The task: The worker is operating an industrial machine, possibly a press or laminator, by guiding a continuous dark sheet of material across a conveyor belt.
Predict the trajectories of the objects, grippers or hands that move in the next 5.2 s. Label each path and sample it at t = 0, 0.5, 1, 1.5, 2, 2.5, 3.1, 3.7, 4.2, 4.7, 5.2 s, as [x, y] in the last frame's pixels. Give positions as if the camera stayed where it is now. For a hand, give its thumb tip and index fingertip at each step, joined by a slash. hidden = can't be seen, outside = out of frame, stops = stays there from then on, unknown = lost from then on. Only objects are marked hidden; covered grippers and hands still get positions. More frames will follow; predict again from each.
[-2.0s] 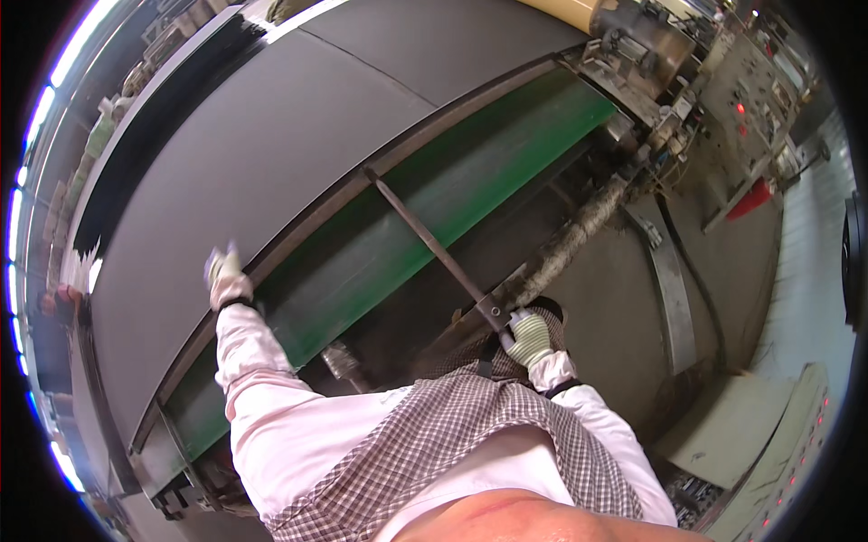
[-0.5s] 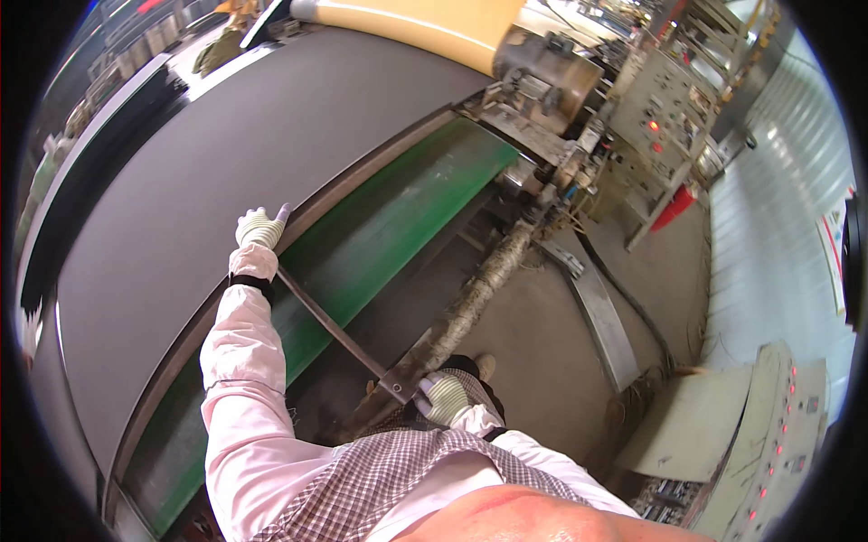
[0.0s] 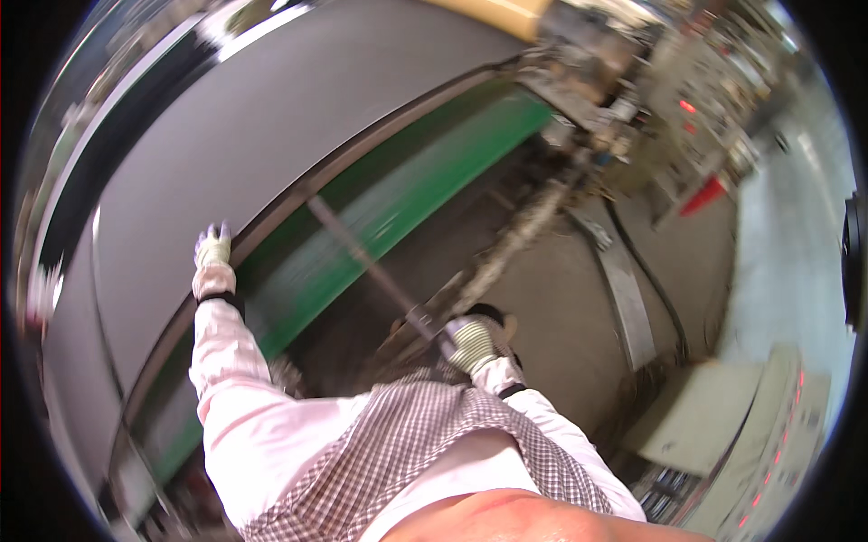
dark gray sheet: [251, 122] [218, 167] [269, 122] [355, 63] [355, 63] [355, 63] [355, 63] hidden hidden hidden hidden
dark gray sheet: [75, 352] [75, 352] [97, 327] [121, 267] [168, 200] [172, 196] [204, 141] [268, 93] [273, 113] [147, 229] [134, 235]
dark gray sheet: hidden hidden hidden hidden hidden hidden hidden [70, 353] [70, 353] [70, 353] [93, 349]
left hand: [224, 223]/[212, 224] [232, 235]/[222, 239] [198, 274]/[187, 266] [266, 199]/[252, 198] [316, 155]/[298, 142] [194, 276]/[184, 282] [285, 189]/[265, 197] [397, 131]/[370, 127] [215, 233]/[204, 232] [251, 226]/[242, 228] [190, 279]/[179, 273]
right hand: [443, 340]/[451, 334] [458, 329]/[460, 315] [452, 332]/[457, 321] [446, 342]/[454, 331] [443, 339]/[450, 332] [447, 339]/[453, 325] [445, 336]/[452, 331] [439, 343]/[445, 333] [441, 338]/[450, 330] [458, 329]/[461, 314] [458, 329]/[457, 312]

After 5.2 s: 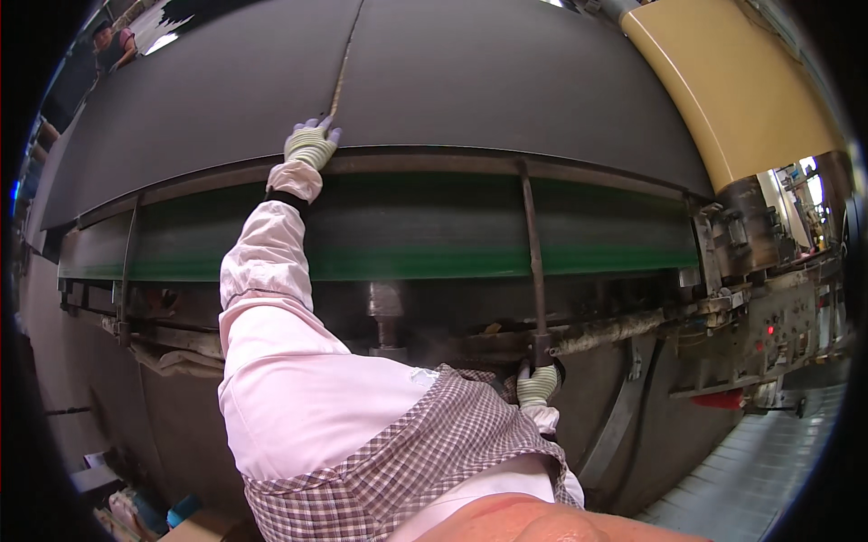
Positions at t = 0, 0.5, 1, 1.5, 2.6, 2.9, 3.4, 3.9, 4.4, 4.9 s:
dark gray sheet: [509, 75] [719, 156] [719, 156] [719, 156] hidden hidden hidden hidden hidden hidden
dark gray sheet: [203, 102] [360, 64] [449, 70] [458, 65] [598, 86] [584, 84] [635, 132] [476, 75] [739, 182] [739, 182]
dark gray sheet: hidden hidden hidden hidden hidden [168, 88] [168, 88] [168, 88] [244, 87] [384, 50]
left hand: [338, 133]/[327, 118] [465, 133]/[451, 121] [558, 156]/[544, 140] [313, 127]/[291, 122] [563, 172]/[537, 140] [557, 151]/[544, 129] [357, 144]/[357, 128] [364, 125]/[340, 101] [372, 136]/[352, 107] [483, 144]/[481, 122]
right hand: [525, 361]/[534, 348] [514, 363]/[526, 356] [514, 362]/[523, 358] [515, 359]/[526, 354] [509, 361]/[517, 359] [511, 359]/[519, 357] [515, 358]/[523, 358] [526, 361]/[537, 353] [524, 362]/[535, 356] [517, 362]/[524, 358]

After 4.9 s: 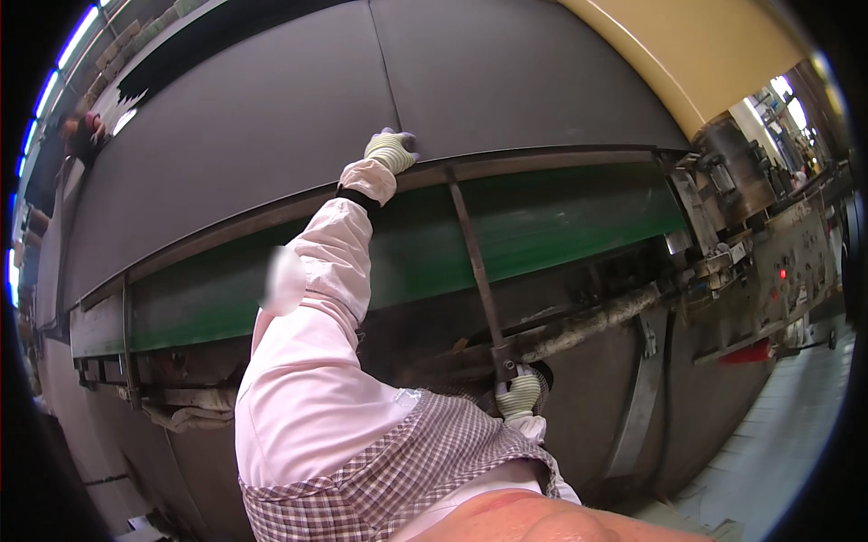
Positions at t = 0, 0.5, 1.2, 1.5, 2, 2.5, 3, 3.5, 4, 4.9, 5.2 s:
dark gray sheet: [237, 122] [317, 110] [383, 104] [467, 98] [473, 82] [432, 113] [282, 137] [295, 128] [614, 85] stops
dark gray sheet: hidden hidden hidden [70, 240] [70, 240] [70, 240] [70, 240] [126, 209] [191, 182] [288, 104] [280, 102]
left hand: [416, 159]/[411, 136] [491, 149]/[477, 127] [340, 179]/[323, 161] [417, 171]/[390, 150] [532, 166]/[502, 141] [318, 159]/[294, 154] [339, 164]/[322, 156] [276, 187]/[260, 171] [380, 158]/[357, 146] [263, 181]/[249, 181] [331, 191]/[313, 175]

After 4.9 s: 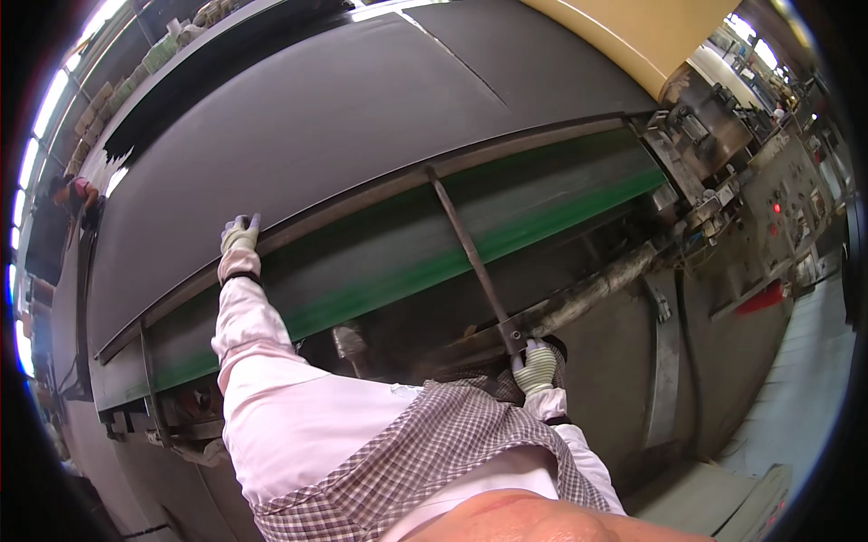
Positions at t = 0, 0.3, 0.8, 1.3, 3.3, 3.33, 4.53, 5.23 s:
dark gray sheet: [271, 135] [257, 134] [289, 132] [292, 141] [470, 84] [470, 84] [470, 84] hidden
dark gray sheet: hidden hidden [83, 276] [83, 276] [236, 176] [245, 168] [198, 197] [367, 108]
left hand: [260, 214]/[247, 217] [324, 211]/[305, 200] [436, 166]/[408, 153] [423, 154]/[416, 147] [379, 167]/[344, 162] [386, 163]/[350, 160] [331, 198]/[301, 193] [473, 155]/[437, 142]

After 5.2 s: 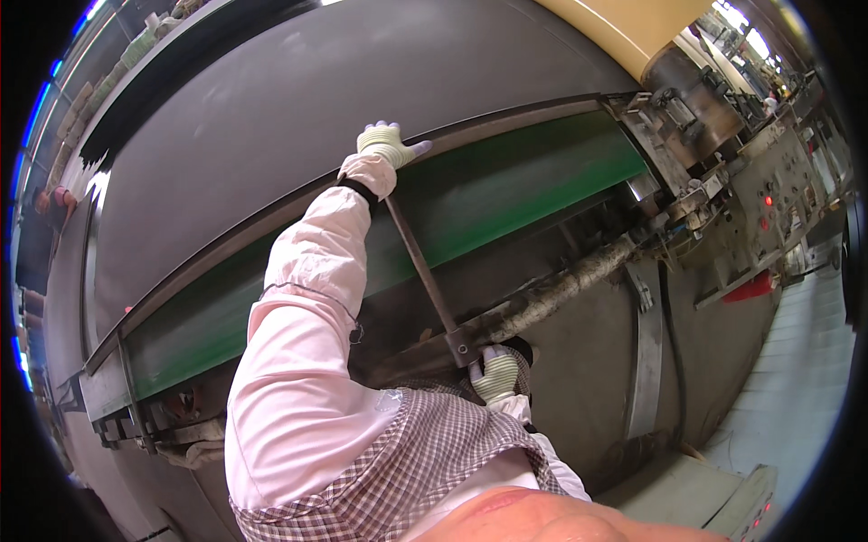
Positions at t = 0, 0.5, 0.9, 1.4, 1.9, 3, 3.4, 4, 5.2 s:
dark gray sheet: [298, 108] [306, 111] [176, 185] [233, 150] [510, 58] [510, 58] [510, 58] hidden hidden
dark gray sheet: [68, 285] [68, 285] [68, 285] [68, 285] [131, 227] [228, 135] [250, 125] [290, 112] [255, 132]
left hand: [429, 146]/[393, 132] [440, 131]/[424, 123] [230, 215]/[215, 217] [250, 197]/[232, 190] [251, 207]/[235, 196] [284, 175]/[266, 162] [249, 206]/[233, 208] [373, 154]/[342, 148] [284, 191]/[269, 188]
right hand: [473, 360]/[481, 354] [476, 360]/[485, 351] [487, 352]/[497, 339] [494, 354]/[502, 340] [488, 354]/[497, 345] [476, 355]/[485, 350] [478, 353]/[488, 348] [474, 355]/[482, 350] [492, 353]/[499, 337]

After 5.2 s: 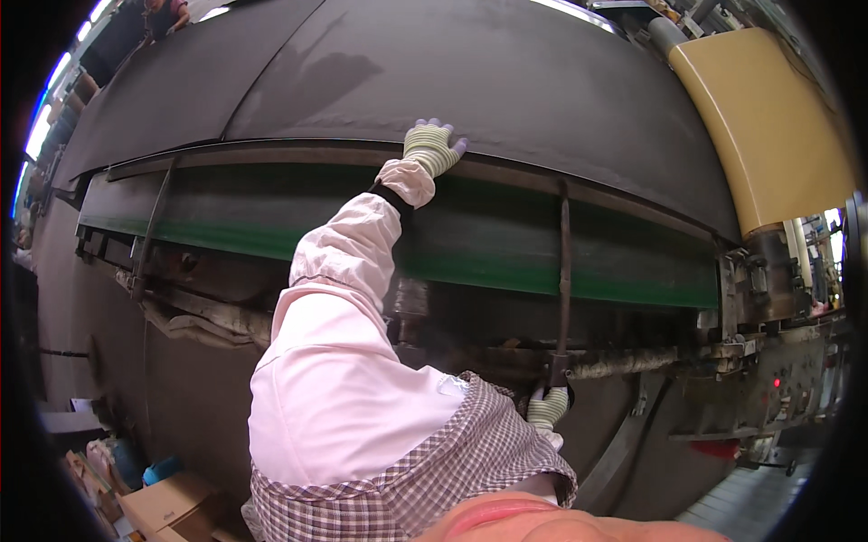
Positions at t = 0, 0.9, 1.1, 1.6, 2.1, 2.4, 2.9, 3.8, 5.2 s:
dark gray sheet: [468, 75] [575, 109] [575, 109] [575, 109] [575, 109] [575, 109] hidden hidden hidden
dark gray sheet: [170, 88] [317, 53] [384, 54] [531, 101] [515, 85] [492, 71] [545, 83] [502, 97] [589, 116]
dark gray sheet: hidden hidden hidden hidden hidden hidden hidden [189, 78] [311, 71]
left hand: [460, 143]/[443, 130] [399, 130]/[385, 117] [443, 136]/[428, 127] [547, 172]/[538, 146] [574, 175]/[565, 150] [409, 125]/[388, 121] [536, 178]/[513, 147] [522, 151]/[505, 135] [424, 131]/[409, 116]
right hand: [539, 385]/[551, 374] [534, 383]/[545, 379] [532, 381]/[541, 380] [527, 383]/[532, 384] [529, 380]/[536, 380] [530, 378]/[539, 377] stops

